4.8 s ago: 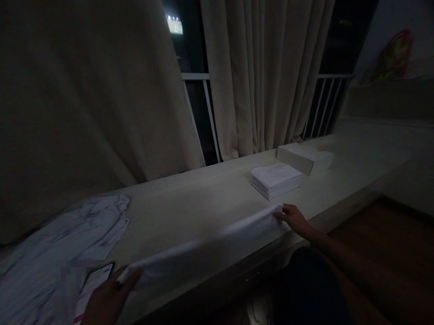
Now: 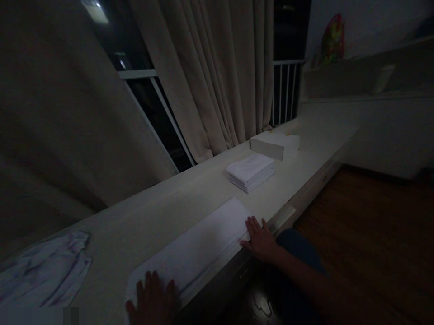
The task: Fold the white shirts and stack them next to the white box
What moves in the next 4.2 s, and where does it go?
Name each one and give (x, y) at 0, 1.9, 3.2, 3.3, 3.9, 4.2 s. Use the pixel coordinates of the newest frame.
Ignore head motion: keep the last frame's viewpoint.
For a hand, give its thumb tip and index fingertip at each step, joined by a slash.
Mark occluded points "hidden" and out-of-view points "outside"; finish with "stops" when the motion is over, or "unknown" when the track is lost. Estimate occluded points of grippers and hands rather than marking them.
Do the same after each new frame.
white shirt: (200, 251) (191, 260) (200, 256) (199, 258) stops
left hand: (175, 287)/(174, 271) (142, 279)/(138, 264) (158, 300)/(151, 276) (158, 309)/(152, 284) (152, 300)/(137, 287) (155, 285)/(137, 277)
right hand: (242, 242)/(246, 222) (223, 240)/(228, 221) (230, 211)/(235, 199) stops

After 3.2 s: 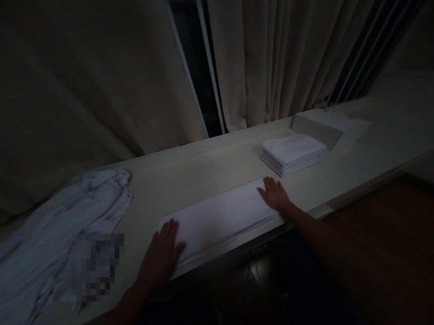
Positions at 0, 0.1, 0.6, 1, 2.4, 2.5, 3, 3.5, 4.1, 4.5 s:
left hand: (182, 246)/(178, 225) (182, 253)/(178, 231) (178, 244)/(166, 229) (180, 233)/(166, 221) (220, 238)/(212, 215) (208, 240)/(199, 219) (201, 232)/(184, 220) (197, 220)/(180, 211) (179, 233)/(163, 224) (179, 234)/(164, 223)
right hand: (260, 190)/(265, 179) (260, 190)/(265, 179) (260, 191)/(265, 180) (259, 190)/(265, 179) (238, 217)/(237, 199) (245, 210)/(245, 195) (251, 202)/(254, 189) (251, 202)/(254, 188) (203, 224)/(208, 202) (185, 233)/(192, 209)

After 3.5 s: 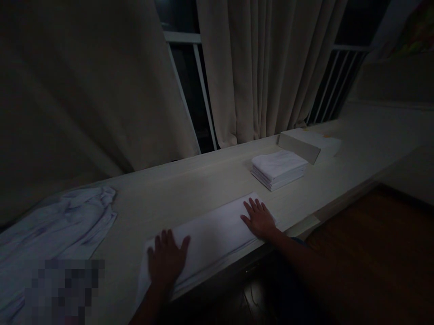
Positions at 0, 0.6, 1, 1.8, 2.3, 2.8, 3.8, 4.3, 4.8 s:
left hand: (188, 239)/(170, 230) (167, 254)/(150, 245) (167, 255)/(152, 244) (165, 263)/(151, 247) (188, 259)/(178, 240) (202, 261)/(187, 244) (185, 258)/(164, 247) (225, 234)/(216, 217) (222, 233)/(214, 217)
right hand: (243, 217)/(246, 203) (194, 242)/(200, 219) (175, 254)/(182, 227) unknown

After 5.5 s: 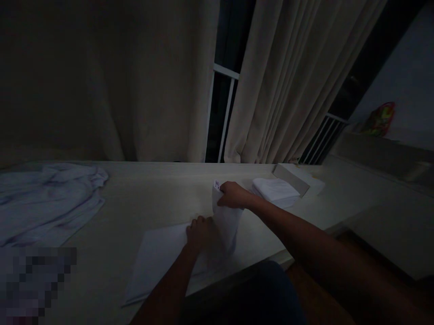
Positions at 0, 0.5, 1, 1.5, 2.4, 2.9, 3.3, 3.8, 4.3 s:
white shirt: (210, 244) (199, 247) (175, 264) (178, 255) stops
left hand: (211, 226)/(211, 221) (217, 249)/(217, 233) (135, 243)/(155, 245) (156, 252)/(152, 244) (154, 257)/(151, 243) (151, 256)/(150, 241) stops

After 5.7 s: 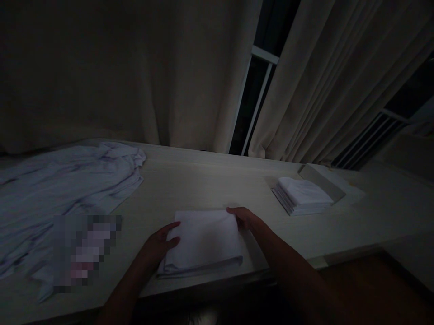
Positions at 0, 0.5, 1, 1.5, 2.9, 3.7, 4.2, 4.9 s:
white shirt: (203, 241) (203, 244) (205, 245) (206, 244) (206, 247) (213, 245) (208, 245) (210, 247)
left hand: (180, 236)/(179, 224) (180, 237)/(181, 225) (181, 236)/(181, 225) (182, 238)/(182, 223) (184, 252)/(173, 265) (200, 235)/(198, 223) (202, 241)/(194, 220) unknown
right hand: (227, 209)/(230, 216) (233, 228)/(235, 241) (231, 242)/(236, 247) (238, 254)/(242, 249) (224, 228)/(225, 218) (202, 252)/(207, 227) (207, 233)/(216, 215) (225, 233)/(223, 222)

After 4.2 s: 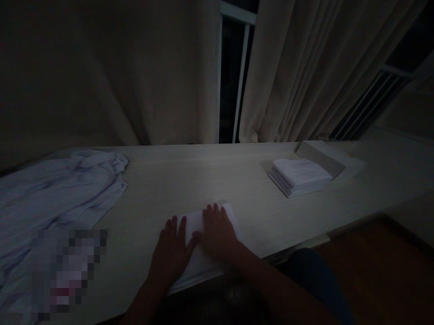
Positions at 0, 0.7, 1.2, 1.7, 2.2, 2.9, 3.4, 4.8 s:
white shirt: (201, 245) (204, 246) (213, 254) (220, 254) (228, 228) (225, 222) (223, 220) (228, 219)
right hand: (198, 233)/(207, 212) (218, 229)/(216, 218) (250, 266)/(236, 256) (265, 264)/(254, 246) (251, 201)/(253, 194) (231, 216)/(236, 198) (233, 214)/(235, 199) (270, 235)/(266, 213)

